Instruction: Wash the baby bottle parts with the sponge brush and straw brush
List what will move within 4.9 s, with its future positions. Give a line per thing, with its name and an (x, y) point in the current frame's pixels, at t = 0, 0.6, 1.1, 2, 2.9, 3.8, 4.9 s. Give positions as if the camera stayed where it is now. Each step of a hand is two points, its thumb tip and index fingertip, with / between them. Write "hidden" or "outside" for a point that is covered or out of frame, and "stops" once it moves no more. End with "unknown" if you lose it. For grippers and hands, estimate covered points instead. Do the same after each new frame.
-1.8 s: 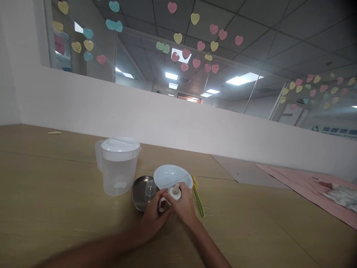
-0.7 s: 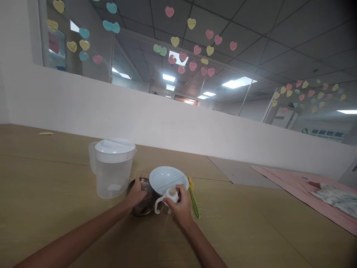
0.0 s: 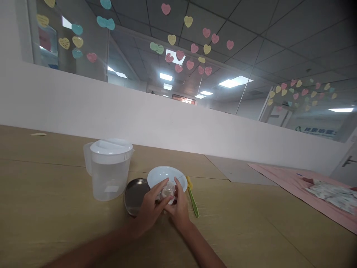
baby bottle with white handles: (167, 201) (167, 202) (165, 205) (169, 208) stops
clear bottle cap: (167, 191) (169, 192) (168, 192) (189, 180) hidden (166, 185) (166, 185)
white screw collar ring: (167, 195) (167, 196) (167, 197) (171, 199) (170, 196) (168, 199) (192, 178)
clear silicone nipple: hidden hidden (167, 192) (172, 194) (171, 192) (167, 194) (193, 176)
left hand: (170, 196)/(169, 181) (171, 197)/(169, 181) (158, 180)/(157, 164) (171, 212)/(168, 190) (169, 211)/(165, 190) stops
right hand: (162, 200)/(173, 180) (165, 197)/(172, 181) (177, 193)/(187, 177) (187, 186)/(195, 175) (169, 200)/(169, 190) (179, 196)/(177, 183) (192, 178)/(193, 174)

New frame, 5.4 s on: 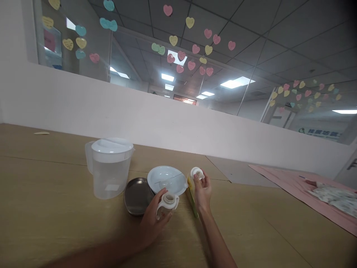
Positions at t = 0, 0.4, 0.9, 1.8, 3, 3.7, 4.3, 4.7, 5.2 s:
white screw collar ring: (197, 174) (181, 182) (180, 178) (162, 181) (159, 185) stops
clear silicone nipple: (197, 173) (181, 180) (181, 176) (174, 186) hidden (173, 189) stops
clear pitcher with white lid: (111, 168) (111, 168) (111, 168) (111, 168) (115, 167) (130, 152) (136, 152) (137, 152) (143, 154)
left hand: (169, 213)/(166, 191) (169, 213)/(167, 191) (173, 190)/(174, 172) (163, 185)/(167, 177) (106, 138)/(106, 137) (144, 145)/(137, 131) (150, 149)/(145, 134) (150, 149)/(146, 134) (145, 142)/(139, 125)
right hand: (195, 176)/(200, 171) (179, 184)/(183, 176) (180, 181)/(181, 173) (178, 187)/(179, 183) (182, 192)/(176, 197) (177, 194)/(175, 205) (177, 195)/(176, 206) stops

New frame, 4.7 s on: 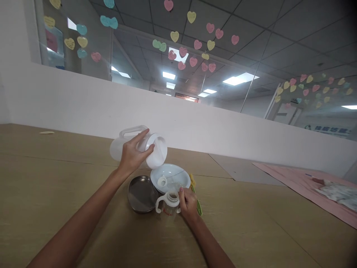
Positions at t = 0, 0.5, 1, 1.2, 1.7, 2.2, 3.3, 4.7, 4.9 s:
bottle straw with white weight: hidden hidden hidden hidden hidden hidden (179, 176) (179, 151) (179, 153)
clear pitcher with white lid: (139, 149) (146, 150) (153, 157) (149, 154) (116, 156) (117, 162) stops
yellow sponge brush with green handle: (195, 192) (195, 192) (195, 192) (195, 192) (195, 192) (195, 192) (195, 182) (186, 175) (191, 175)
left hand: (153, 146)/(148, 130) (148, 138)/(141, 121) (170, 161)/(173, 142) (158, 147)/(151, 129) (108, 131)/(96, 131) (107, 136)/(92, 134) (173, 177)/(181, 171) (177, 151)/(178, 147) (175, 151)/(177, 145)
right hand: (182, 191)/(181, 203) (181, 191)/(181, 203) (181, 190)/(181, 202) (181, 190)/(181, 202) (181, 191)/(180, 202) (193, 182)/(188, 187) (196, 191)/(193, 184) (188, 184)/(184, 175) (192, 184)/(188, 175)

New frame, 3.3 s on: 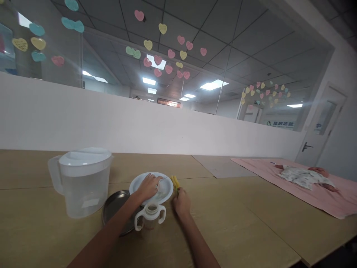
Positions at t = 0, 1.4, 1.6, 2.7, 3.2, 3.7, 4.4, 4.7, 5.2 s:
clear silicone nipple: (151, 198) (151, 198) (151, 198) (151, 198) (151, 198) (151, 193) (152, 196) (152, 195) (150, 188)
bottle straw with white weight: (159, 187) (148, 164) (148, 166) (104, 206) stops
yellow sponge brush with green handle: (178, 189) (166, 184) (171, 183) (168, 181) (167, 181) (166, 183) (168, 182) stops
left hand: (156, 188)/(163, 180) (154, 160)/(156, 156) (153, 160)/(155, 154) (135, 184)/(133, 186) (145, 198)/(146, 201) (149, 195)/(156, 194) (149, 192)/(156, 192) (155, 187)/(158, 192) (157, 191)/(158, 189)
right hand: (181, 198)/(177, 191) (170, 193)/(164, 185) (173, 193)/(168, 184) (174, 194)/(168, 183) (175, 192)/(169, 183) (173, 193)/(166, 185) (176, 193)/(170, 185) stops

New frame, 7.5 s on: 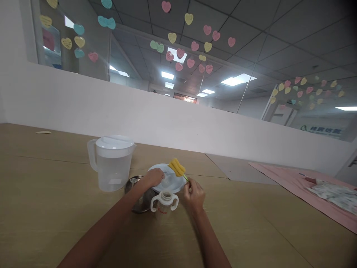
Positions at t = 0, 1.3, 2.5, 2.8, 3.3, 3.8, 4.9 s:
clear bottle cap: (169, 179) (169, 179) (169, 179) (150, 168) (142, 183) (136, 183) (136, 183)
white screw collar ring: (163, 177) (163, 177) (163, 177) (163, 177) (163, 177) (163, 177) (166, 169)
yellow sponge brush with green handle: (185, 176) (184, 176) (179, 185) (180, 181) (185, 178) (184, 177) (182, 181)
right hand: (190, 184)/(187, 181) (189, 183)/(186, 180) (183, 190)/(180, 184) (184, 187)/(181, 180) (190, 184)/(186, 180) (189, 184)/(186, 179) (186, 186)/(183, 181)

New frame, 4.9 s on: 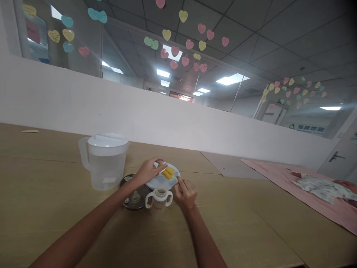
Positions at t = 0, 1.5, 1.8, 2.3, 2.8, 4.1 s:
baby bottle with white handles: (160, 199) (160, 199) (159, 202) (162, 175) (146, 166) (173, 192)
white screw collar ring: (161, 166) (135, 197) (135, 197) (135, 197) (135, 197) hidden
yellow sponge brush with green handle: (176, 178) (179, 176) (188, 172) (189, 167) (174, 174) (190, 187)
left hand: (166, 165)/(165, 163) (142, 198)/(141, 193) (164, 193)/(160, 188) (168, 183)/(168, 168) (151, 169)/(156, 161) (180, 192)/(182, 172)
right hand: (180, 183)/(177, 177) (184, 183)/(181, 179) (190, 181)/(188, 172) (189, 174)/(189, 173) (178, 179)/(178, 178) (190, 181)/(191, 182)

